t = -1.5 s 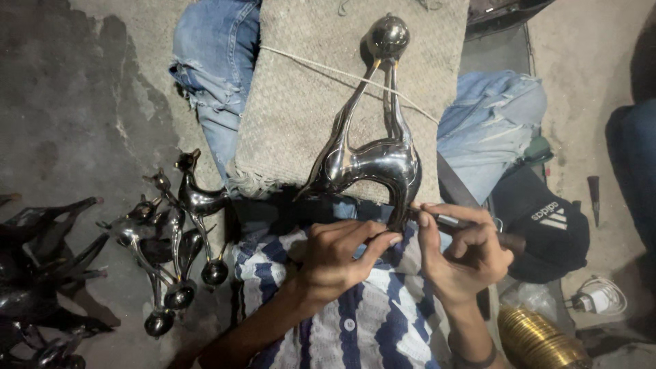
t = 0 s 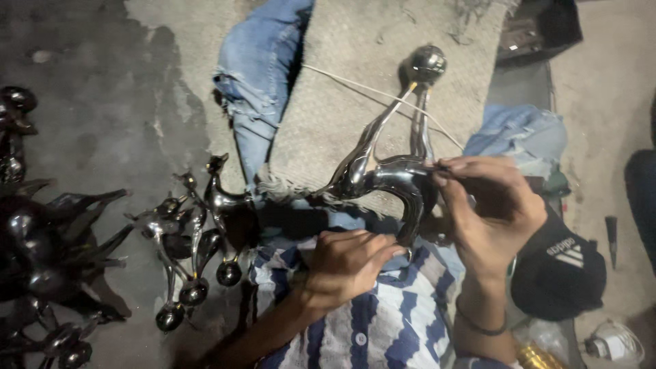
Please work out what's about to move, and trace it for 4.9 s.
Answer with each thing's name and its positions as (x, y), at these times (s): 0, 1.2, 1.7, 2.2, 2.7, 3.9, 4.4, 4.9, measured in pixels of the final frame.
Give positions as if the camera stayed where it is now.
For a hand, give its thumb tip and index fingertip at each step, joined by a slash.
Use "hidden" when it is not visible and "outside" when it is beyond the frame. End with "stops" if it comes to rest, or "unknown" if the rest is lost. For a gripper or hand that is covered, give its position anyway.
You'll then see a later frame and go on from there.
shiny dark metal deer figurine on a ball: (393, 171) (408, 167) (409, 169) (410, 168) (410, 171) (384, 161) stops
dark metal engraving chisel: (474, 182) (444, 185) (444, 189) (440, 191) (437, 199) (517, 209) (437, 184) (393, 83)
left hand: (400, 253)/(392, 244) (421, 273)/(412, 266) (424, 273)/(412, 269) (413, 280)/(405, 272) (424, 262)/(423, 251) (382, 235)/(373, 236) (403, 185)/(415, 154) (397, 104)/(401, 83)
right hand: (443, 171)/(459, 167) (410, 173)/(418, 169) (407, 179)/(413, 174) (407, 181)/(413, 176) (398, 195)/(400, 184) (495, 198)/(549, 184) (421, 190)/(448, 170) (500, 188)/(508, 163)

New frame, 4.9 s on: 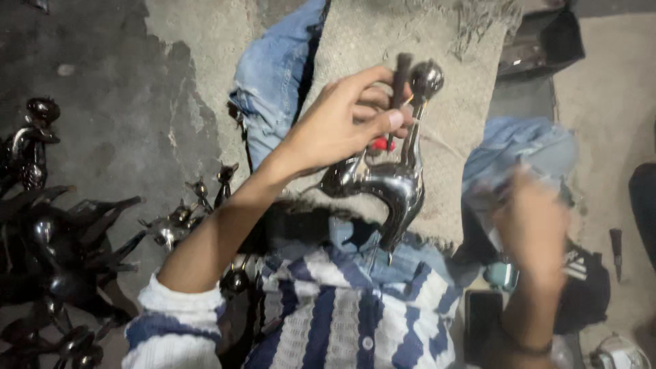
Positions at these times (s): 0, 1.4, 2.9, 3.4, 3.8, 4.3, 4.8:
dark metal engraving chisel: (398, 97) (406, 122) (433, 188) (425, 136) (425, 133) (410, 115) (380, 114)
flat wooden mallet stick: hidden (469, 83) (505, 209) (591, 145) (509, 109) (505, 51) (465, 37)
left hand: (401, 117)/(406, 97) (398, 145)/(411, 108) (405, 179)/(440, 189) (408, 162)/(430, 122) (408, 156)/(428, 118) (399, 140)/(409, 105) (382, 137)/(380, 121)
right hand: (504, 198)/(511, 174) (499, 112)/(491, 57) (511, 219)/(534, 189) (518, 174)/(563, 134) (498, 141)/(521, 96) (497, 124)/(482, 62) (466, 75)/outside

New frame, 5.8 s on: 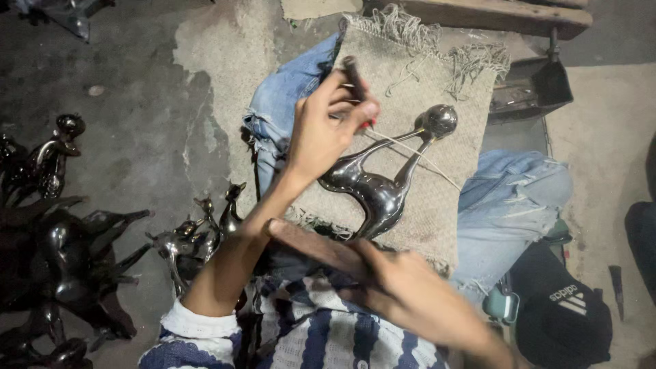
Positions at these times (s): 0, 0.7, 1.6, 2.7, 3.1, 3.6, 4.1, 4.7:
dark metal engraving chisel: (357, 86) (393, 136) (380, 137) (376, 137) (395, 138) (422, 159) (432, 186) (386, 138)
flat wooden mallet stick: (328, 252) (470, 76) (458, 45) (442, 62) (466, 92) (536, 107) (497, 186) (544, 183)
left hand: (375, 103)/(371, 88) (394, 158)/(394, 127) (387, 158)/(380, 135) (387, 153)/(379, 144) (401, 156)/(406, 137) (417, 170)/(437, 141) (407, 195)/(435, 189) (393, 161)/(392, 148)
right hand: (356, 292)/(359, 241) (473, 127)/(503, 88) (461, 110)/(447, 37) (471, 114)/(463, 58) (493, 138)/(477, 74) (497, 160)/(538, 98) (506, 211)/(530, 183) (496, 192)/(516, 184)

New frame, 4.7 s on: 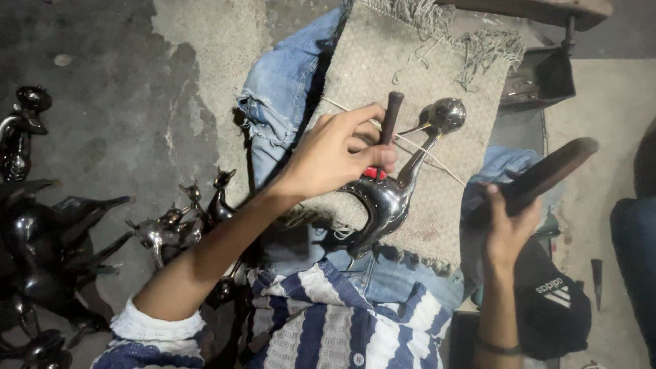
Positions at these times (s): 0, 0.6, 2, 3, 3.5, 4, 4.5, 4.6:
dark metal engraving chisel: (387, 129) (397, 124) (431, 170) (407, 124) (401, 125) (402, 127) (381, 127) (379, 129)
flat wooden mallet stick: (538, 178) (472, 82) (510, 168) (549, 175) (586, 77) (480, 94) (489, 28) (448, 95)
left hand: (394, 153)/(393, 139) (399, 146)/(403, 122) (402, 181)/(436, 163) (398, 146)/(413, 125) (397, 147)/(406, 134) (384, 146)/(408, 121) (388, 147)/(383, 131) (384, 149)/(381, 132)
right hand: (490, 185)/(511, 178) (487, 112)/(496, 81) (512, 177)/(527, 157) (511, 172)/(540, 161) (516, 99)/(549, 51) (502, 126)/(494, 66) (464, 88)/(468, 32) (492, 131)/(459, 71)

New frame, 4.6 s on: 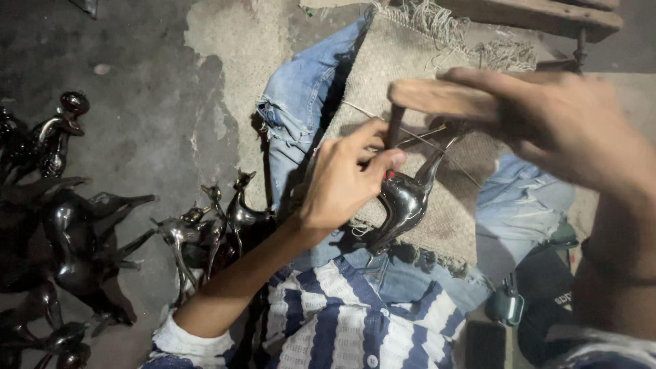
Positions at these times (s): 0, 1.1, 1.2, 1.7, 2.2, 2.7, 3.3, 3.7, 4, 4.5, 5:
dark metal engraving chisel: (394, 133) (437, 160) (437, 159) (433, 170) (418, 159) (390, 154) (390, 144) (410, 135) (405, 136) (414, 143) (420, 152)
flat wooden mallet stick: (461, 103) (516, 141) (597, 137) (593, 148) (588, 97) (471, 104) (586, 119) (598, 121) (464, 94) (473, 85) (565, 117)
left hand: (399, 152)/(396, 136) (410, 167)/(438, 159) (415, 169)/(445, 153) (409, 172)/(444, 161) (398, 168)/(422, 155) (387, 161)/(395, 154) (397, 155)/(401, 144) (405, 155)/(411, 129) (399, 154)/(410, 132) (407, 163)/(416, 143) (404, 170)/(418, 143)
right hand: (505, 138)/(473, 80) (559, 174)/(557, 146) (551, 164)/(558, 135) (553, 167)/(575, 135) (543, 141)/(533, 95) (531, 108)/(523, 85) (528, 142)/(560, 97) (560, 120)/(605, 83) (523, 106)/(521, 51) (516, 125)/(503, 76) (538, 131)/(529, 87)

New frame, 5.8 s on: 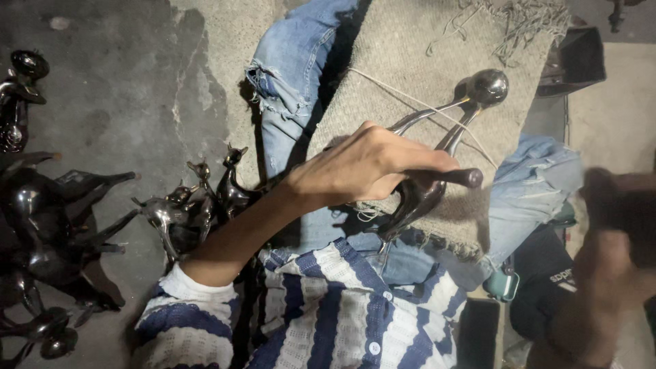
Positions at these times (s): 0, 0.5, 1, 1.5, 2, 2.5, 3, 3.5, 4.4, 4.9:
dark metal engraving chisel: (446, 176) (443, 188) (379, 127) (374, 133) (370, 141) (364, 133) (364, 137) (360, 132) (461, 157) (464, 161)
flat wooden mallet stick: (620, 200) (609, 234) (588, 185) (570, 24) (414, 14) (406, 61) (394, 81) (542, 98) (520, 157) (617, 145)
left hand: (409, 159)/(458, 166) (430, 183)/(455, 180) (387, 147)/(389, 141) (383, 145)/(384, 145) (380, 151)/(380, 149) (379, 146)/(375, 143) (382, 148)/(371, 150) (383, 148)/(379, 141) (430, 168)/(464, 163) (431, 165)/(467, 163)
right hand: (574, 199)/(586, 182) (559, 206)/(587, 190) (507, 197)/(544, 180) (512, 61)/outside (477, 55)/outside (497, 49)/(435, 20) (481, 35)/(413, 6) (526, 120)/(558, 60) (496, 183)/(518, 151) (548, 161)/(595, 121)

